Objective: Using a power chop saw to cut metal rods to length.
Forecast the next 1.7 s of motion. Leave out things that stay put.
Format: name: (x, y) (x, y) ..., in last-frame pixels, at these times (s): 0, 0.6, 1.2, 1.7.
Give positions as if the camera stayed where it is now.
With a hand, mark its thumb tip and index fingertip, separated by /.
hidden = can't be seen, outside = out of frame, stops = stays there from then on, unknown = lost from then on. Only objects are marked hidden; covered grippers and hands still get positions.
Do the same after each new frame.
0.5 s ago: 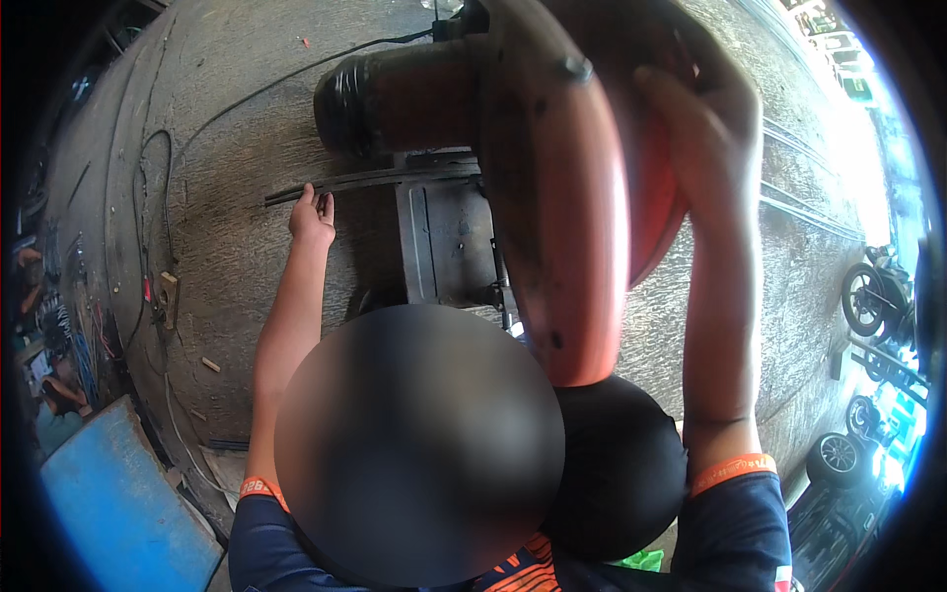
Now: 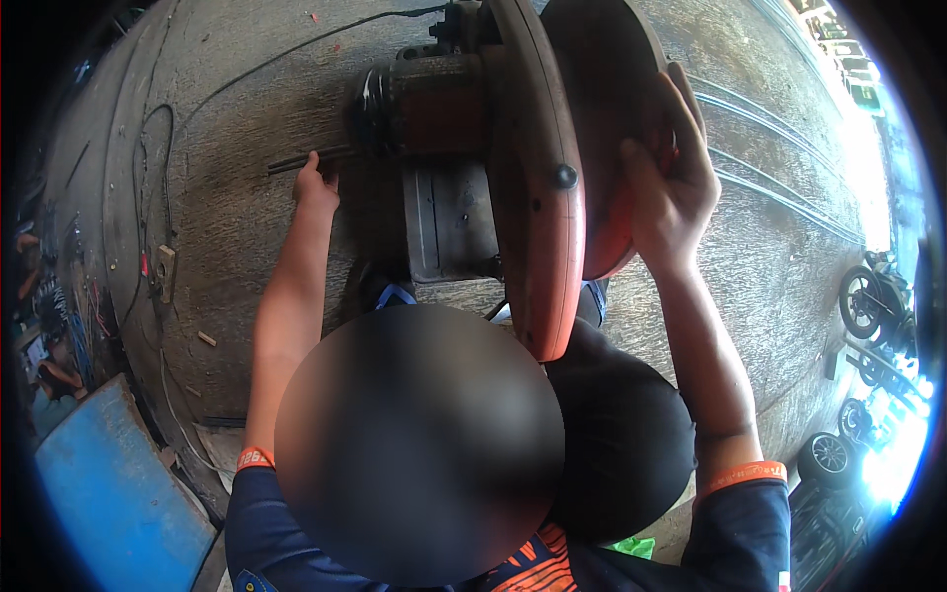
red chop saw head with handle and blade guard: (562, 141) (545, 170) (554, 179) (558, 162)
right hand: (637, 146)/(661, 82) (621, 165)/(646, 110) (636, 173)/(654, 110) (636, 167)/(655, 109)

